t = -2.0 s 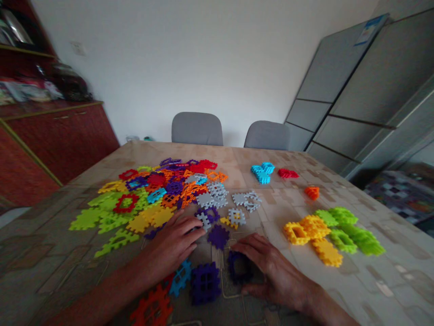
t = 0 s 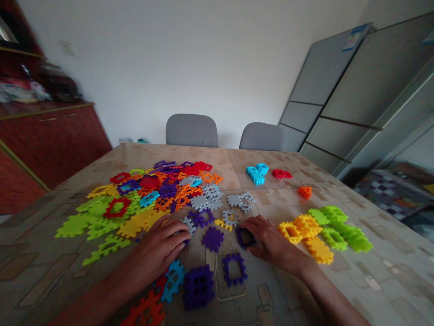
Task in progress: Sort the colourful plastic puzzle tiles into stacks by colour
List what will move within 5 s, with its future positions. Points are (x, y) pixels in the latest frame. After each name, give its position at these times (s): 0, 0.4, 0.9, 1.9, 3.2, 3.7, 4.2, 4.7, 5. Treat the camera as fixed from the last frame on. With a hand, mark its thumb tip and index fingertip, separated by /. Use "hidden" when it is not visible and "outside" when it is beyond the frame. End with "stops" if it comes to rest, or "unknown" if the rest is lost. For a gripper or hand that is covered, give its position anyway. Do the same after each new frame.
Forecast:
purple square frame tile: (245, 235) (238, 263) (235, 267) (235, 267) (235, 267) (235, 267) (235, 267) hidden hidden
purple square frame tile: (204, 217) (204, 217) (204, 217) (202, 215) (248, 243) (250, 245) (251, 244) (232, 272) (229, 279)
grey lattice square tile: (189, 225) (185, 226) (185, 232) (183, 231) (178, 230) stops
left hand: (184, 239)/(192, 239) (184, 237)/(192, 238) (179, 231)/(188, 232) (179, 232)/(188, 236) outside/(214, 251) (193, 311)/(217, 252) (191, 312)/(218, 255) stops
right hand: (249, 249)/(238, 229) (242, 284)/(226, 247) (236, 246)/(226, 239) (206, 228)/(200, 212) (252, 246)/(233, 245) (255, 246)/(236, 244) (252, 256)/(241, 230) (234, 298)/(224, 257) (231, 305)/(221, 270)

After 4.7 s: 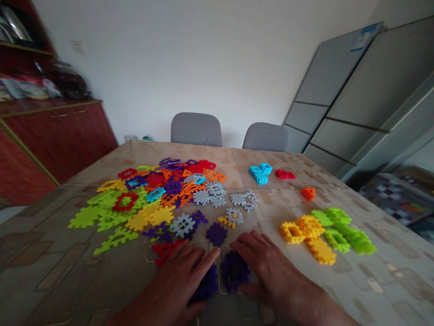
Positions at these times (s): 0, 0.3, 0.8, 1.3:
right hand: (236, 293)/(227, 253) (233, 299)/(224, 265) (238, 293)/(227, 256) (242, 288)/(233, 252)

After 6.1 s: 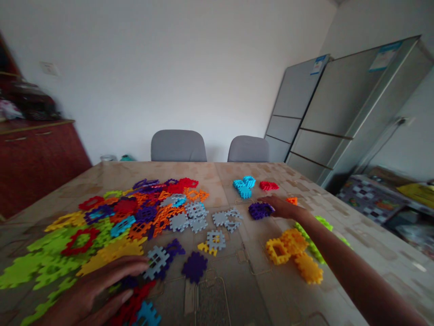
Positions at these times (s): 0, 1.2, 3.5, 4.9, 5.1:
solid purple square tile: (195, 266) (187, 279) (183, 299) stops
purple triangle tile: (174, 248) (174, 248) (172, 255) (184, 234) (192, 227)
purple triangle tile: hidden hidden (159, 272) (169, 264) (173, 261)
right hand: (263, 213)/(258, 206) (185, 314)/(173, 289) (182, 308)/(159, 300) (195, 237)/(191, 235) (203, 230)/(198, 228)

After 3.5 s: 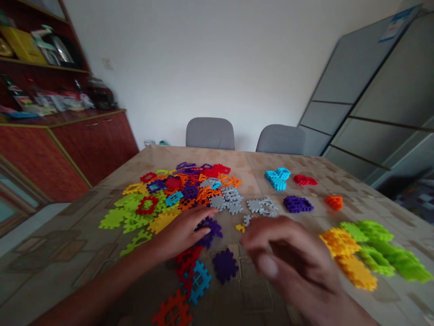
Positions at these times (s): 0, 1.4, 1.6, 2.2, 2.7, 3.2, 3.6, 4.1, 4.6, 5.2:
purple triangle tile: (214, 228) (223, 213) (230, 208) (227, 218) (213, 231) (213, 231) (212, 232) (210, 234) (213, 235) (225, 232)
purple triangle tile: (205, 240) (211, 235) (214, 233) (213, 234) (211, 238) (212, 237) (212, 238) hidden hidden hidden
left hand: (208, 227)/(219, 214) (206, 244)/(215, 211) (204, 240)/(220, 210) (205, 243)/(220, 212) (199, 240)/(215, 215) (203, 241)/(215, 212) (201, 238)/(213, 211) (182, 219)/(193, 207) (175, 201)/(183, 194) (193, 202)/(194, 201)
right hand: (254, 271)/(240, 260) (234, 217)/(231, 215) (242, 212)/(238, 209) (233, 221)/(233, 219) (221, 225)/(213, 222) (226, 232)/(215, 221) (223, 235)/(212, 220) (212, 247)/(207, 225) (217, 245)/(208, 226) (230, 243)/(221, 224)

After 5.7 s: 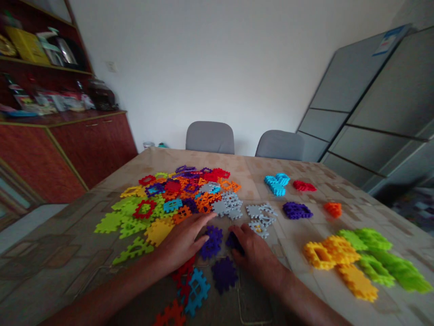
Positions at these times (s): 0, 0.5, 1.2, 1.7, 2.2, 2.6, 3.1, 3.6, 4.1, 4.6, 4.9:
purple lattice square tile: (212, 241) (213, 242) (211, 237) (214, 237) (207, 222) (213, 237) (212, 244) (212, 244) (202, 220) (212, 244) (208, 246)
left hand: (204, 236)/(217, 215) (204, 259)/(218, 229) (201, 246)/(215, 218) (205, 248)/(222, 219) (204, 232)/(212, 205) (203, 248)/(220, 219) (192, 318)/(209, 296) (184, 264)/(200, 247) (199, 229)/(207, 208) (203, 255)/(221, 227) (205, 259)/(215, 227)
right hand: (238, 252)/(228, 232) (238, 251)/(228, 234) (242, 257)/(232, 233) (241, 258)/(232, 232) (241, 258)/(233, 231) (230, 276)/(218, 268) (226, 287)/(215, 284) (237, 258)/(228, 253) (239, 251)/(231, 246) (227, 267)/(222, 275) (226, 267)/(222, 275)

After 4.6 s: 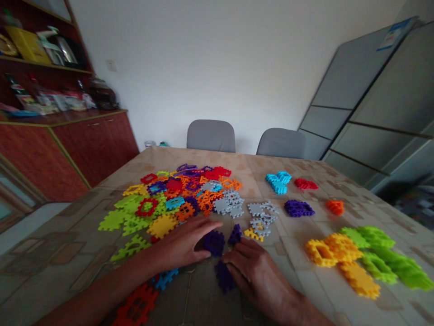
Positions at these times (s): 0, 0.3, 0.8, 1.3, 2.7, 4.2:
purple lattice square tile: (214, 242) (210, 243) (205, 235) (210, 243) stops
left hand: (205, 252)/(223, 225) (207, 256)/(217, 225) (194, 242)/(219, 218) (207, 258)/(217, 223) (204, 254)/(220, 225) (173, 219)/(186, 210)
right hand: (228, 263)/(224, 272) (228, 264)/(223, 271) (235, 252)/(230, 260) (243, 240)/(237, 242) (249, 236)/(242, 236) (244, 255)/(234, 233)

